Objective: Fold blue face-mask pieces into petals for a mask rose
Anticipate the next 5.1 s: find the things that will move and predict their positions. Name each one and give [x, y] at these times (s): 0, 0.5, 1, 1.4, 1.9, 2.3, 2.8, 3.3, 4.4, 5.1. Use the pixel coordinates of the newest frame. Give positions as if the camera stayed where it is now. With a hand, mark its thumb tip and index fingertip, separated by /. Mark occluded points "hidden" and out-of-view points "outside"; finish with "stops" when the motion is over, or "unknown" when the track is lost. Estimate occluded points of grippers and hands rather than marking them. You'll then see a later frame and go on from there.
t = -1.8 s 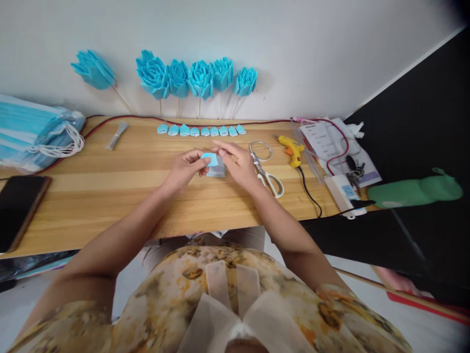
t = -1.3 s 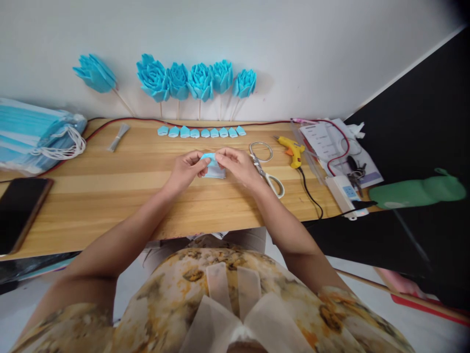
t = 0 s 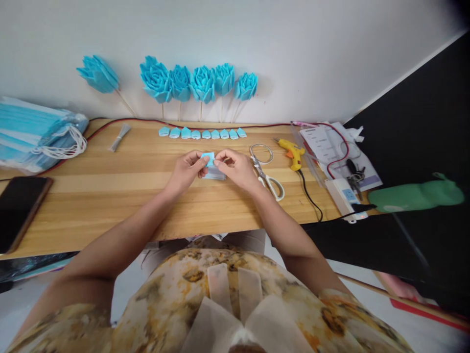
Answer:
blue folded mask petal: [209, 159] [209, 160] [210, 159] [210, 159] [210, 160] [210, 162] [207, 161] [208, 161] [215, 168] [217, 172]
left hand: [212, 157]/[205, 165] [214, 160]/[207, 166] [216, 165]/[208, 170] [216, 166]/[209, 168] [214, 162]/[208, 166] [215, 164]/[208, 167] [209, 161]/[206, 166] [210, 161]/[207, 166] [220, 170]/[214, 174] [221, 173]/[215, 177]
right hand: [215, 161]/[217, 165] [214, 159]/[215, 161] [216, 158]/[222, 163] [216, 159]/[221, 163] [215, 161]/[219, 164] [212, 161]/[217, 166] [264, 138]/[262, 144] [258, 166]/[256, 165] [243, 169]/[236, 168] [226, 172]/[216, 171]

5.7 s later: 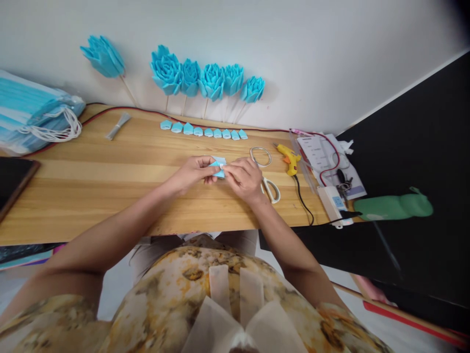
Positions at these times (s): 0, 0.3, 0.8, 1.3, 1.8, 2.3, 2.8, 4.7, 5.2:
right hand: [226, 170]/[220, 170] [230, 169]/[225, 168] [227, 169]/[221, 169] [225, 169]/[220, 170] [226, 170]/[217, 168] [222, 170]/[221, 156] [224, 168]/[223, 154] [257, 168]/[254, 168] [260, 166]/[256, 168]

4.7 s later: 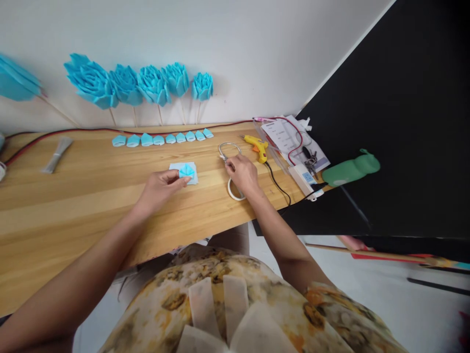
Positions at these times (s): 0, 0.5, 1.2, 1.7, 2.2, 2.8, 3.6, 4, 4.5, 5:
right hand: [228, 164]/[226, 165] [231, 162]/[228, 165] [195, 168]/[190, 169] [194, 169]/[189, 168] [195, 171]/[188, 171] [192, 171]/[186, 172] [191, 168]/[184, 158] [190, 173]/[185, 158] [191, 168]/[188, 155] [192, 165]/[185, 156]

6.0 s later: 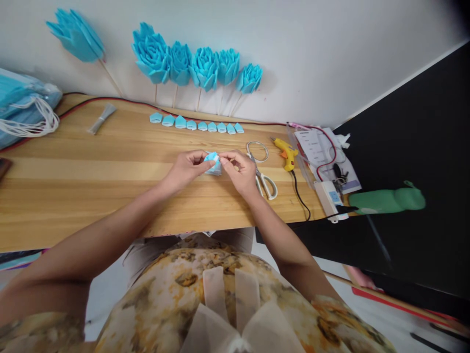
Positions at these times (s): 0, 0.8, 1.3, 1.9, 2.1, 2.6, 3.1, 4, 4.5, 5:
blue folded mask petal: [212, 161] [213, 162] [213, 164] [216, 155] [218, 157] [220, 161] [221, 169] [208, 195] stops
left hand: [219, 163]/[209, 168] [220, 165]/[211, 169] [221, 166]/[209, 172] [217, 160]/[209, 165] [215, 159]/[208, 166] [216, 158]/[205, 169] [220, 163]/[211, 170] [164, 126]/[171, 122] [206, 138]/[212, 140] [225, 141]/[232, 144]
right hand: [221, 159]/[217, 159] [218, 161]/[217, 166] [220, 159]/[217, 162] [221, 158]/[219, 161] [215, 163]/[219, 168] [230, 153]/[222, 144] [223, 161]/[223, 159] [219, 167]/[212, 168] [218, 168]/[210, 170] [228, 165]/[222, 175]

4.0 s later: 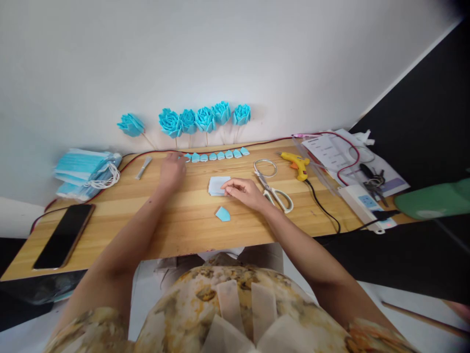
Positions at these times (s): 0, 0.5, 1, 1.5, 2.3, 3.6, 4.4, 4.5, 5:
blue folded mask petal: [222, 214] [222, 214] [222, 214] [222, 214] [214, 206] [166, 163] [169, 159] stops
left hand: [184, 164]/[189, 159] [217, 166]/[223, 166] [233, 165]/[241, 166] [207, 181]/[211, 180] [215, 211]/[216, 206] [161, 164]/[162, 165] [167, 159]/[169, 157] [168, 161]/[171, 159] [173, 161]/[172, 157]
right hand: [226, 189]/[222, 191] [226, 190]/[220, 192] [231, 186]/[230, 196] [222, 209]/[222, 212] [216, 203]/[218, 203] [233, 211]/[229, 206] [236, 221]/[229, 221] stops

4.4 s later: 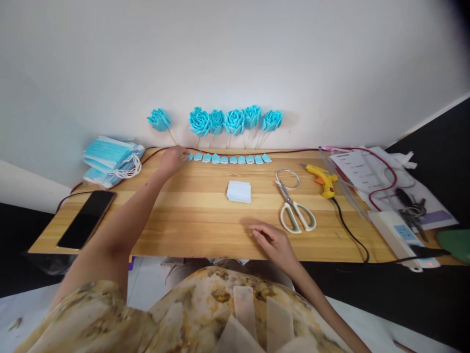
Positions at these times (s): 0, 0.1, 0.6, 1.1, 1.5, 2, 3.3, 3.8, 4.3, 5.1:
left hand: [188, 157]/[189, 155] [189, 159]/[191, 157] [193, 159]/[192, 155] [200, 161]/[201, 160] [201, 158]/[201, 157] [201, 159]/[203, 158] [216, 178]/[215, 178] [228, 186]/[231, 186] [233, 174]/[238, 174] [256, 176]/[260, 177]

